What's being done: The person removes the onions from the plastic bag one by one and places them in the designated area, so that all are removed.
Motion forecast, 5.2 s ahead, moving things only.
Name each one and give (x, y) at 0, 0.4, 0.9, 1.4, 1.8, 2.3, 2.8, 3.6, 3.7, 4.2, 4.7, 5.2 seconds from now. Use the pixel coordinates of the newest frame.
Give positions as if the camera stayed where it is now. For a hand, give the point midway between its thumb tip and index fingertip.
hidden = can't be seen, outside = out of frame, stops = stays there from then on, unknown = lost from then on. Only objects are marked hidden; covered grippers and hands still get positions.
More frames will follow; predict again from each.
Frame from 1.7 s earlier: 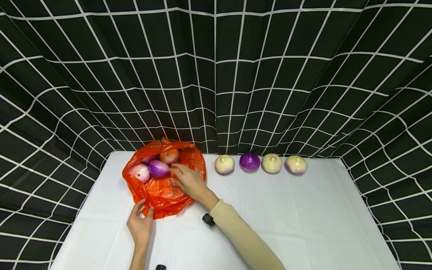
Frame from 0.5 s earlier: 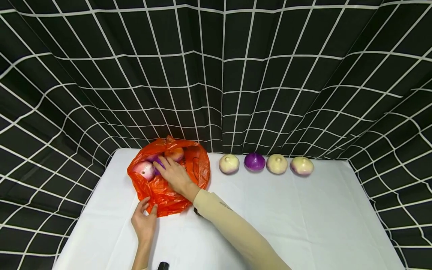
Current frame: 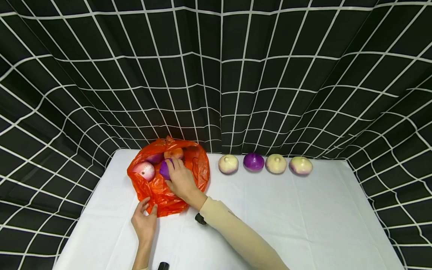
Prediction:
purple onion: (167, 170) (171, 173) (179, 175) (195, 173) (212, 172) (223, 179) (224, 186) stops
right hand: (170, 170) (169, 173) (180, 176) (197, 173) (215, 171) (226, 178) (228, 185) (228, 180) (225, 179) (193, 175) (179, 165) (177, 158)

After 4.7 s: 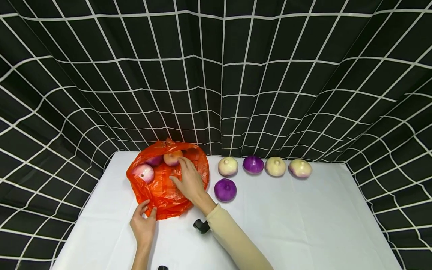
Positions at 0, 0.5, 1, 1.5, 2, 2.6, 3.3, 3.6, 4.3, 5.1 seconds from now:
cream and purple onion: (173, 157) (171, 158) (169, 159) (167, 165) (165, 169) (174, 172) (198, 171) (216, 174) (247, 181) (251, 191)
right hand: (179, 167) (176, 160) (174, 164) (172, 167) (169, 168) (178, 170) (204, 171) (220, 173) (252, 181) (258, 190)

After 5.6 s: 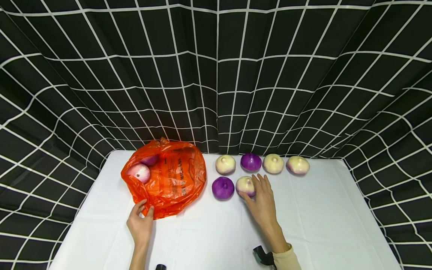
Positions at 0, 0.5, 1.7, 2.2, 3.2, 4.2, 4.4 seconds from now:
right hand: (251, 185) (222, 184) (159, 175) (145, 174) (146, 175) stops

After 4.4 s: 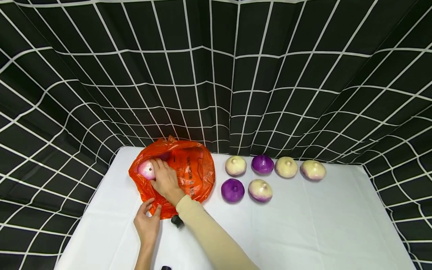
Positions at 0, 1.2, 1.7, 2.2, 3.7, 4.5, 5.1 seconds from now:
purple onion with pale base: (148, 170) (171, 174) (180, 177) (195, 180) (261, 179) (290, 187) (288, 193)
right hand: (156, 170) (173, 174) (184, 177) (197, 181) (264, 180) (295, 189) (295, 193)

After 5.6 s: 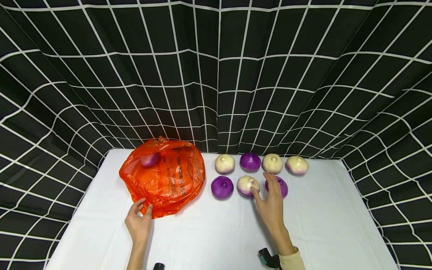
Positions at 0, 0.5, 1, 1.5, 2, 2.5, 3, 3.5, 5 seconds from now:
purple onion: (150, 159) (150, 159) (150, 159) (150, 159) (150, 159) (148, 159) (148, 161) (151, 168) (177, 175)
right hand: (263, 181) (216, 180) (188, 173) (169, 166) (158, 159) (153, 160) (152, 162) (154, 166) (177, 172)

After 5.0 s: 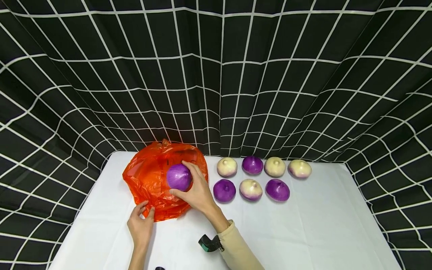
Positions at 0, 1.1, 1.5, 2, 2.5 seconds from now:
purple onion: (180, 178) (246, 177) (265, 180) (299, 186) (305, 194)
right hand: (179, 175) (248, 175) (268, 178) (302, 185) (311, 193)

